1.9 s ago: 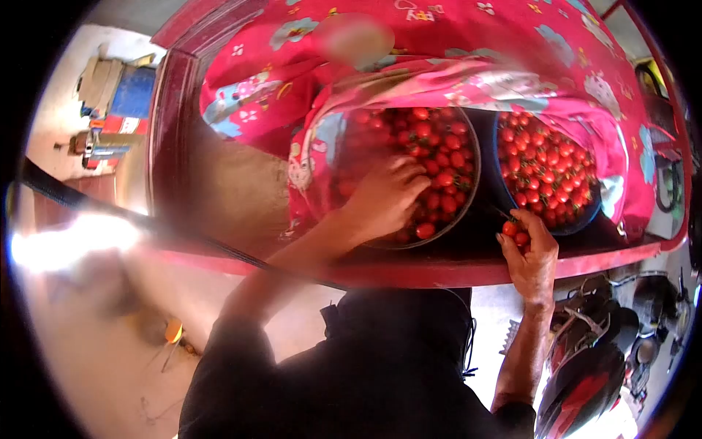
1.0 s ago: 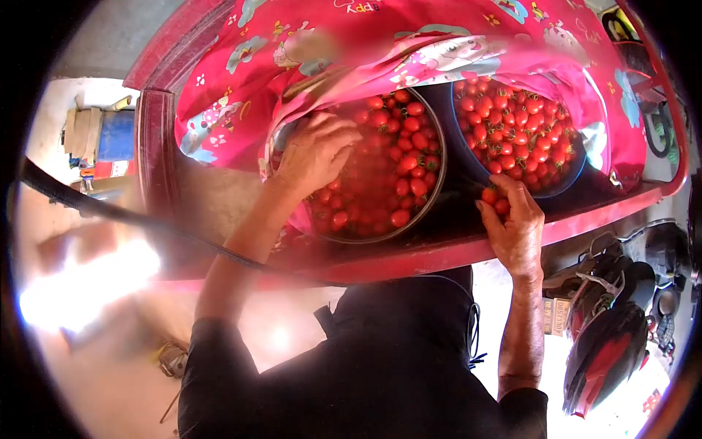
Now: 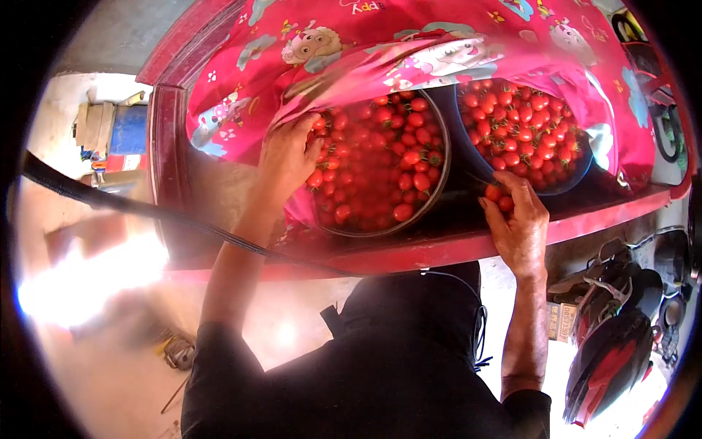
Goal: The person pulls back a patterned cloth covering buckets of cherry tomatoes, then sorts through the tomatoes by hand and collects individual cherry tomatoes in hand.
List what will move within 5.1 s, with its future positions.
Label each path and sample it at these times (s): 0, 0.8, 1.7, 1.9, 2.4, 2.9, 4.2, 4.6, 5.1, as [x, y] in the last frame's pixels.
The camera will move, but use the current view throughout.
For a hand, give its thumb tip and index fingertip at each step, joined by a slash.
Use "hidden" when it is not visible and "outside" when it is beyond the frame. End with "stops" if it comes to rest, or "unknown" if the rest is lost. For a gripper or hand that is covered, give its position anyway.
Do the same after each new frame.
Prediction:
handful of cherry tomatoes: [499, 198] [499, 196] [500, 198] [500, 199] [497, 197] [517, 208] [628, 250] [639, 274] [608, 210]
red cherry tomato: hidden hidden hidden hidden hidden hidden [619, 259] [642, 358] hidden
left hand: [320, 140]/[318, 117] [348, 146]/[334, 114] [367, 196]/[371, 181] [331, 155]/[333, 141] [325, 165]/[328, 148] [292, 182]/[296, 166] [614, 283]/[628, 240] [635, 390]/[636, 348] unknown
right hand: [488, 199]/[498, 173] [488, 196]/[499, 173] [487, 198]/[497, 173] [488, 198]/[498, 174] [483, 202]/[490, 174] [501, 219]/[508, 185] [616, 276]/[614, 247] [640, 306]/[623, 284] [607, 195]/[595, 191]

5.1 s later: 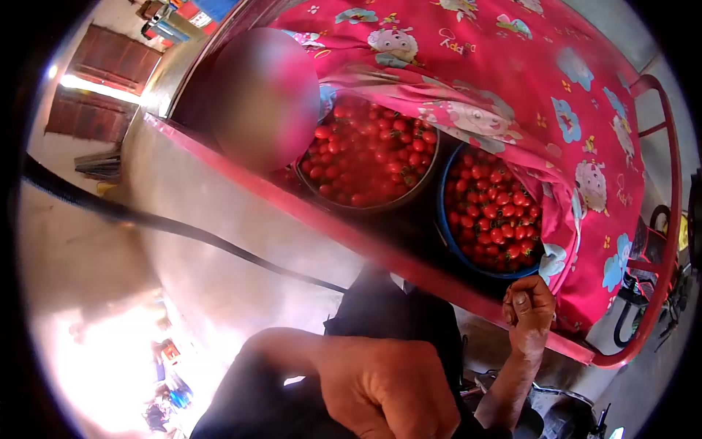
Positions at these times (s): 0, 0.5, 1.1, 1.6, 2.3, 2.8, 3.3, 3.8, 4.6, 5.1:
pink cartoon-patterned cloth: [483, 88] [483, 88] [483, 88] [483, 88] [483, 88] [483, 88] [535, 115] [525, 117] [544, 135] [549, 121]
handful of cherry tomatoes: [516, 306] [508, 305] [522, 309] [525, 310] [512, 297] [549, 314] [563, 323] [576, 332] hidden hidden
left hand: outside outside [362, 261]/[366, 259] [333, 163]/[334, 138] [354, 145]/[338, 113] [366, 141]/[364, 120] [444, 145]/[456, 121] [538, 200]/[566, 178] [584, 162]/[598, 150] [528, 196]/[546, 168]
right hand: [520, 291]/[515, 287] [490, 298]/[494, 290] [507, 312]/[514, 296] [512, 313]/[517, 301] [500, 296]/[503, 287] [536, 309]/[542, 304] [557, 304]/[563, 303] [571, 326]/[575, 327] [619, 283]/[622, 286] [566, 243]/[584, 229]

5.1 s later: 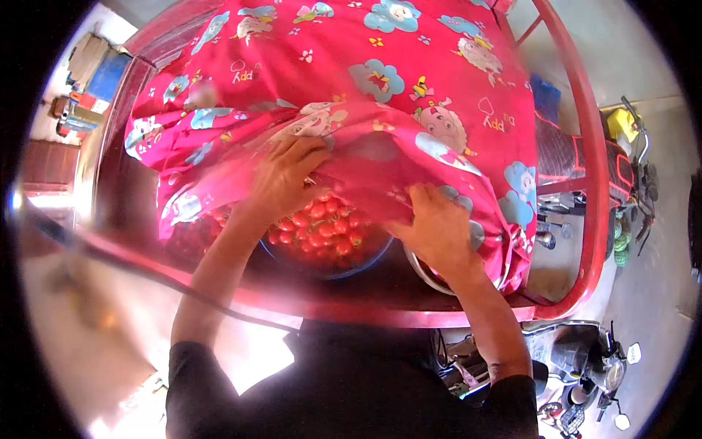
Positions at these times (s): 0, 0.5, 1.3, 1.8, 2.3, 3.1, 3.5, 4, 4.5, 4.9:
pink cartoon-patterned cloth: [346, 93] [335, 75] [343, 76] stops
handful of cherry tomatoes: hidden hidden [433, 216] [405, 288] stops
left hand: [324, 190]/[327, 154] [316, 128]/[320, 119] [341, 210]/[345, 174] [337, 208]/[337, 183] [314, 245]/[319, 236] [304, 193]/[305, 172] [309, 157]/[317, 136] [291, 188]/[299, 170] [302, 196]/[316, 173] [303, 197]/[315, 178]
right hand: [392, 219]/[411, 193] [423, 152]/[429, 152] [411, 201]/[418, 200] [392, 268]/[398, 271] [395, 265]/[402, 270] stops

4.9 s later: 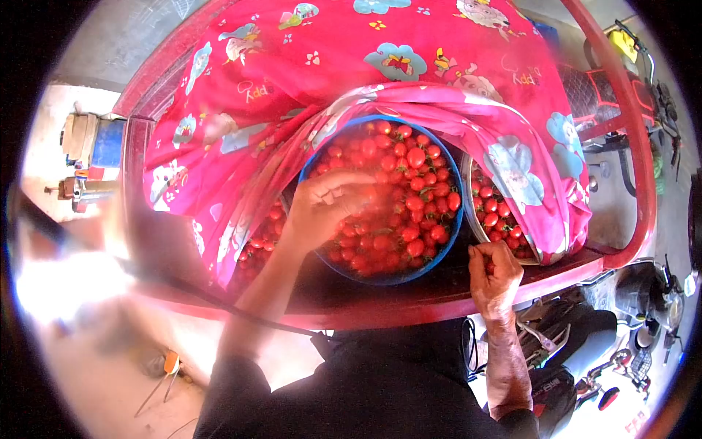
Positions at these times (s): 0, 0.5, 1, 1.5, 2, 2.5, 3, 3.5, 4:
handful of cherry tomatoes: [489, 266] [488, 265] [486, 267] [460, 280] [462, 279] stops
red cherry tomato: hidden hidden hidden hidden hidden hidden hidden [351, 170] [339, 161]
left hand: [363, 202]/[370, 180] [375, 210]/[382, 192] [390, 230]/[395, 207] [426, 238]/[436, 222] [452, 209]/[465, 195] [424, 213]/[438, 200] [386, 203]/[400, 189] [353, 177]/[355, 158] [344, 168]/[339, 150]
right hand: [474, 248]/[480, 251] [473, 249]/[480, 252] [467, 253]/[476, 249] [442, 272]/[450, 264] [445, 268]/[452, 263] [448, 269]/[454, 266] [446, 270]/[452, 267] [447, 268]/[453, 264] [449, 265]/[456, 262]

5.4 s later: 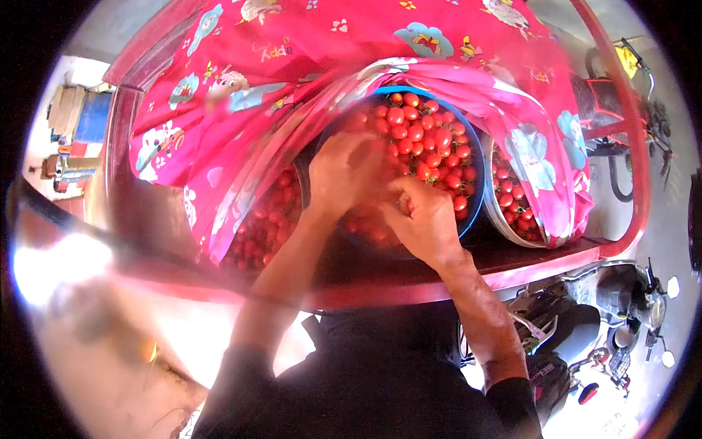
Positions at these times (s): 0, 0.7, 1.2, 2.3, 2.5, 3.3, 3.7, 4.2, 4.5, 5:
handful of cherry tomatoes: [404, 203] [518, 257] [542, 251] [535, 250] stops
left hand: [375, 154]/[369, 137] [388, 149]/[379, 135] [445, 168]/[437, 149] [429, 195]/[445, 180] [408, 160]/[429, 146] [376, 158]/[364, 136] [396, 164]/[379, 129] [407, 170]/[385, 135] [409, 178]/[389, 141] [419, 191]/[419, 157]
right hand: [390, 200]/[395, 188] [523, 241]/[514, 234] [540, 233]/[539, 231] [523, 238]/[525, 237] [524, 238]/[527, 236] [522, 236]/[525, 235] [519, 237]/[523, 234] stops

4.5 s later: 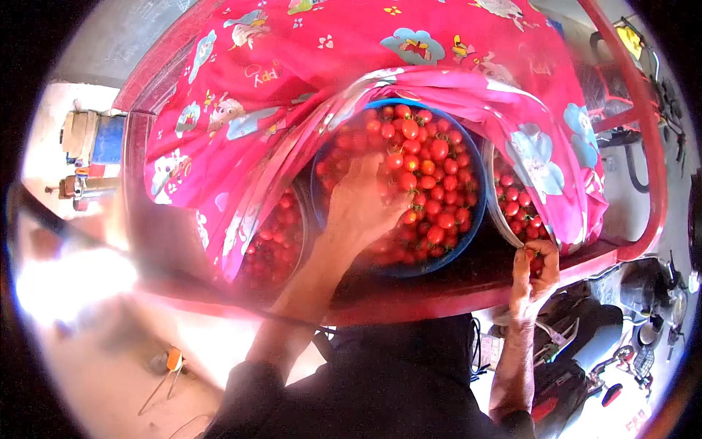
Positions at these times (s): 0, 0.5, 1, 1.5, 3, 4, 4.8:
handful of cherry tomatoes: [535, 263] [535, 263] [537, 261] [536, 262] [535, 262] [545, 261] [562, 311]
left hand: [404, 194]/[380, 158] [414, 207]/[408, 174] [419, 235]/[437, 215] [400, 220]/[415, 196] [386, 244]/[395, 231] [376, 212]/[383, 201] [426, 197]/[424, 155]
right hand: [522, 249]/[529, 246] [521, 251]/[527, 248] [523, 250]/[528, 249] [524, 249]/[528, 247] [523, 249]/[528, 245] [531, 246]/[535, 244] [549, 306]/[555, 305]

